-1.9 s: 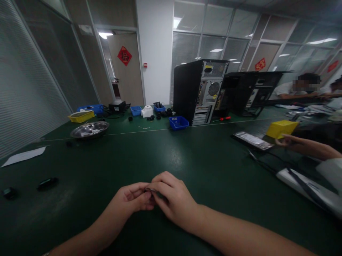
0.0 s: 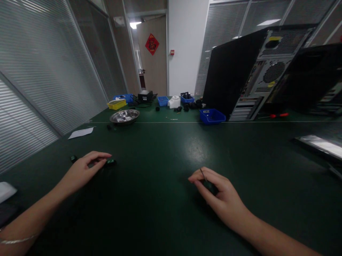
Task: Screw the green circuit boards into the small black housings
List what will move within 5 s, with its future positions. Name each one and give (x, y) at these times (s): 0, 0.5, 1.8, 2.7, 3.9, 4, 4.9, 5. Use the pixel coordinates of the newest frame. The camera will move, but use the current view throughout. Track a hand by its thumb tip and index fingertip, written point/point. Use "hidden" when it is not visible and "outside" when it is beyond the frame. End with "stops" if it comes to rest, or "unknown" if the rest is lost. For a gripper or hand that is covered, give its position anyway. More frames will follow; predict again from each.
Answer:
green-handled screwdriver: (209, 184) (209, 184) (208, 184) (206, 185) (206, 187) (206, 187) (199, 183) (200, 183)
small black housing: (110, 163) (110, 164) (105, 169) (100, 170) stops
small black housing: (97, 158) (97, 158) (97, 158) (97, 158) (97, 158) (95, 158) (165, 186) (165, 186)
small green circuit board: (95, 156) (95, 156) (95, 156) (95, 156) (95, 156) (93, 157) (165, 184) (165, 184)
left hand: (107, 160)/(111, 157) (110, 167)/(115, 161) (99, 171)/(104, 165) (94, 172)/(106, 168) (89, 159)/(93, 152) (93, 161)/(96, 154) (160, 197)/(166, 174) (143, 188)/(150, 169)
right hand: (197, 182)/(190, 183) (196, 181)/(190, 184) (196, 181)/(190, 185) (194, 188)/(188, 184) (193, 187)/(188, 187) (193, 186)/(188, 187) (192, 185)/(185, 178) (192, 185)/(185, 178)

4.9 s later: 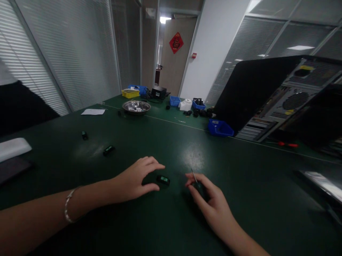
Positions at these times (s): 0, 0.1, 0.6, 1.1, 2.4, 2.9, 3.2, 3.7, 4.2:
green-handled screwdriver: (198, 186) (199, 186) (199, 189) (199, 187) (201, 189) (197, 185) (196, 182) (194, 188) (191, 191)
small black housing: (163, 181) (163, 181) (163, 181) (163, 181) (163, 181) (168, 180) (166, 174) (166, 177) (166, 181)
small green circuit board: (164, 179) (164, 179) (164, 179) (164, 179) (164, 179) (168, 179) (167, 172) (167, 175) (167, 180)
left hand: (159, 189)/(168, 170) (145, 176)/(154, 161) (100, 156)/(109, 151) (99, 155)/(109, 151) (153, 185)/(164, 170) (175, 186)/(176, 181) (170, 177)/(174, 172) (169, 180)/(173, 175) (170, 186)/(172, 180)
right hand: (191, 186)/(185, 178) (191, 186)/(186, 178) (190, 186)/(185, 179) (191, 187)/(185, 180) (191, 187)/(186, 178) (192, 189)/(187, 181) (193, 186)/(186, 172) (190, 190)/(185, 187) (187, 195)/(180, 190)

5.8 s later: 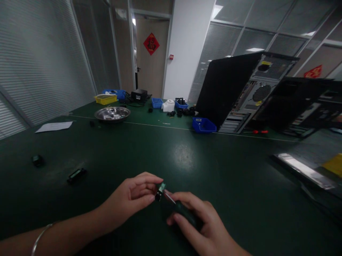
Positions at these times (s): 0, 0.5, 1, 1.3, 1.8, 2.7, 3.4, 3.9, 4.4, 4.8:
green-handled screwdriver: (182, 210) (186, 202) (184, 212) (184, 213) (184, 211) (184, 215) (187, 202) (186, 210) (186, 219) (185, 222)
small black housing: (160, 192) (154, 193) (153, 194) (153, 196) (156, 202) (156, 209) (133, 182) (78, 205) stops
small green circuit board: (162, 188) (155, 193) (155, 194) (155, 195) (157, 200) hidden (135, 218) (135, 218) hidden hidden
left hand: (157, 199)/(165, 184) (156, 200)/(162, 191) (156, 202)/(162, 192) (156, 204)/(163, 195) (158, 211)/(165, 194) (159, 218)/(159, 210) (135, 185)/(136, 180) (80, 216)/(91, 193) (126, 227)/(138, 222) (63, 207)/(76, 200)
right hand: (176, 216)/(167, 198) (182, 207)/(174, 198) (177, 217)/(167, 209) (178, 217)/(166, 211) (179, 215)/(169, 207) (177, 221)/(165, 212) (183, 204)/(175, 192) (180, 211)/(172, 200) (180, 225)/(171, 213) (180, 225)/(170, 214)

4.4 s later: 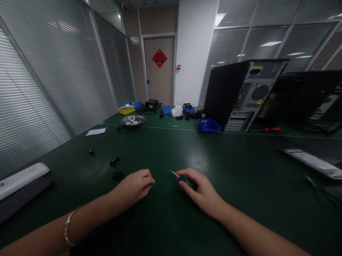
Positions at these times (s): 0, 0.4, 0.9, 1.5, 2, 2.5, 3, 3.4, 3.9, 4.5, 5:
left hand: (149, 187)/(156, 186) (115, 169)/(120, 168) (112, 177)/(118, 174) (111, 183)/(120, 177) (110, 177)/(115, 170) (107, 176)/(112, 169) (109, 174)/(111, 171) (112, 169)/(115, 166) (115, 177)/(120, 170) (114, 177)/(119, 171) (116, 175)/(125, 172)

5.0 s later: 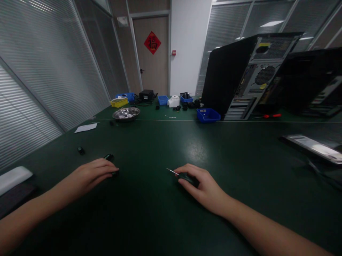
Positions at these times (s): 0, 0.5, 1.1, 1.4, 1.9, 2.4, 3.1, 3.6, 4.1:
green-handled screwdriver: (184, 178) (184, 178) (184, 177) (184, 178) (184, 178) (186, 173) (184, 172) (185, 169) (185, 169)
small black housing: (114, 173) (114, 173) (114, 173) (114, 173) (112, 172) (153, 185) (163, 186) (164, 188) (163, 192)
small green circuit board: hidden hidden hidden hidden (112, 170) (156, 183) (173, 186) (173, 182) hidden
left hand: (108, 176)/(119, 171) (107, 174)/(115, 170) (108, 175)/(117, 170) (107, 175)/(114, 170) (116, 176)/(113, 169) (155, 190)/(158, 185) (163, 200)/(172, 184) (167, 202)/(171, 183) (168, 208)/(175, 185)
right hand: (181, 181)/(173, 174) (181, 181)/(173, 174) (181, 181)/(173, 174) (181, 182)/(173, 173) (181, 181)/(173, 174) (186, 177)/(176, 164) (180, 191)/(171, 184) (179, 183)/(175, 185) (176, 177)/(175, 183)

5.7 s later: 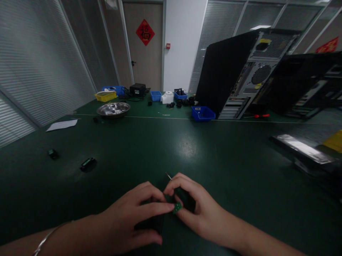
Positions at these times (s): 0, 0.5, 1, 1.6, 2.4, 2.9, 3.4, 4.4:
green-handled screwdriver: (181, 192) (182, 192) (185, 189) (179, 230) (175, 200) (177, 205) (177, 207) (190, 176)
small black housing: (156, 224) (156, 226) (154, 208) (149, 181) (161, 215) (160, 216) (158, 216) (88, 147)
small green circuit board: (177, 208) (179, 207) hidden hidden (164, 216) (162, 218) (159, 220) hidden
left hand: (159, 246)/(178, 211) (161, 250)/(180, 209) (157, 227)/(171, 197) (152, 188)/(156, 172) (166, 249)/(170, 210) (165, 248)/(168, 211) (165, 241)/(168, 210) (85, 147)/(92, 138)
right hand: (179, 211)/(167, 201) (178, 205)/(178, 208) (181, 199)/(177, 207) outside (171, 218)/(167, 222) (173, 218)/(163, 219) (171, 220)/(160, 219) (183, 178)/(175, 180)

